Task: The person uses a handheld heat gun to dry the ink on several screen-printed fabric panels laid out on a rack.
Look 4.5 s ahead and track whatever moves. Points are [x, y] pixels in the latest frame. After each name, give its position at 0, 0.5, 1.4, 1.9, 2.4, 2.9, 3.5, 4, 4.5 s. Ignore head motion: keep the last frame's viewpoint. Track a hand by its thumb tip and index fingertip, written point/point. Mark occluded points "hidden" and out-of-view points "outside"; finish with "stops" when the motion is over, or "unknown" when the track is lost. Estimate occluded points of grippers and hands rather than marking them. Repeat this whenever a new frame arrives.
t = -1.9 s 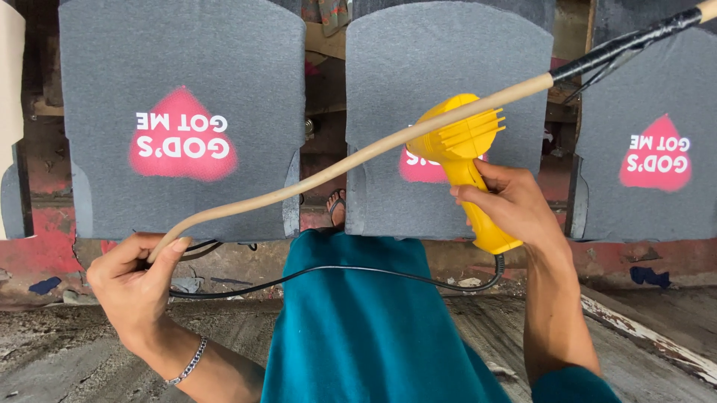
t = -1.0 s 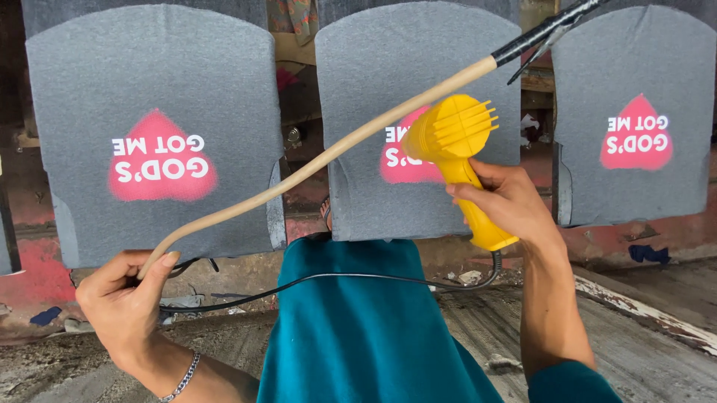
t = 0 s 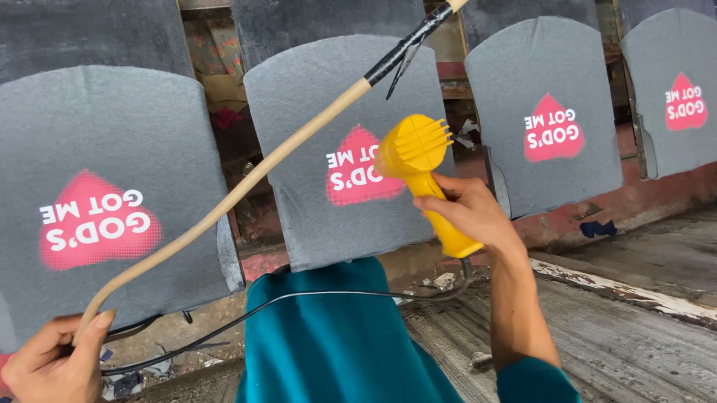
yellow heat gun: [421, 175] [424, 175] [440, 169] [451, 181] [444, 149] [441, 147] [425, 158] [422, 156] [395, 162]
beige power cable with black tape: [263, 168] [274, 182] [268, 171] [268, 174] [272, 175] [280, 190] [280, 189] [281, 195] [289, 205]
left hand: [108, 307]/[101, 318] [125, 312]/[117, 324] [117, 309]/[108, 318] [116, 314]/[108, 323] [116, 318]/[106, 330] [122, 326]/[115, 330] [120, 331]/[112, 334] [118, 343]/[105, 349] [120, 352]/[109, 359]
right hand: [417, 201]/[415, 201] [421, 202]/[416, 198] [436, 193]/[432, 190] [451, 205]/[446, 204] [441, 172]/[437, 170] [439, 171]/[435, 168] [426, 183]/[420, 181] [421, 181]/[415, 178] [394, 188]/[386, 178]

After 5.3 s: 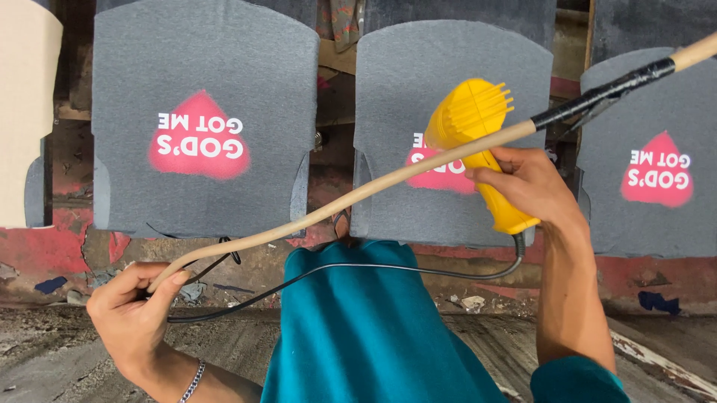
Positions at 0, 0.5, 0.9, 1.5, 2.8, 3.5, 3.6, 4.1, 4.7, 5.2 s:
yellow heat gun: [477, 149] [494, 135] [314, 159] [180, 145] [163, 140] [187, 153] [184, 156] [186, 150] [189, 147] [201, 149]
beige power cable with black tape: [365, 191] [374, 205] [285, 189] [90, 179] [82, 172] [104, 161] [99, 159] [117, 159] [125, 155] [123, 150]
left hand: [184, 269]/[172, 273] [181, 281]/[169, 286] [88, 257]/[74, 266] outside outside outside outside outside outside outside
right hand: [471, 175]/[462, 155] [491, 155]/[483, 153] [314, 190]/[319, 181] [163, 170]/[207, 147] [152, 167]/[179, 153] [167, 179]/[197, 166] [165, 187]/[196, 170] [168, 177]/[186, 168] [178, 172]/[190, 172] [193, 175]/[200, 177]

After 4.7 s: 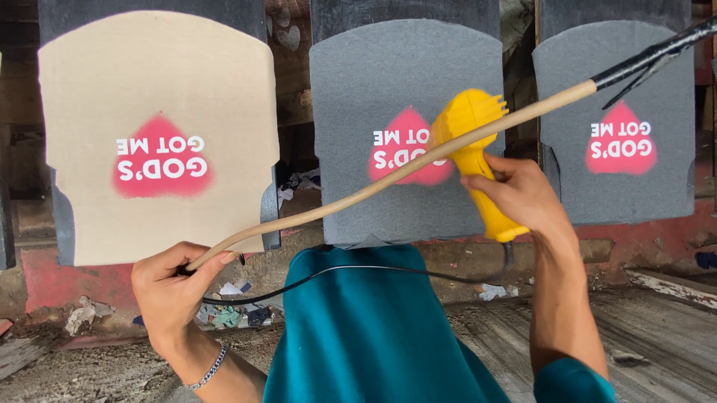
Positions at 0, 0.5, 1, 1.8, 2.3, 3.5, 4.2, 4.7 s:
yellow heat gun: [472, 157] [480, 158] [500, 167] [492, 127] [494, 141] [467, 142] [428, 138] [442, 126]
beige power cable with black tape: [403, 171] [405, 167] [391, 165] [404, 164] [401, 167] [404, 168] [402, 174] [371, 171]
left hand: [231, 253]/[217, 262] [233, 246]/[223, 259] [227, 245]/[215, 250] [235, 245]/[224, 256] [230, 246]/[220, 256] [229, 250]/[218, 257] [226, 255]/[213, 265] [222, 238]/[214, 247]
right hand: [465, 180]/[464, 180] [477, 181]/[472, 183] [494, 189]/[489, 189] [486, 153]/[478, 145] [489, 163]/[483, 158] [462, 163]/[454, 157] [431, 163]/[423, 155] [435, 156]/[430, 143]

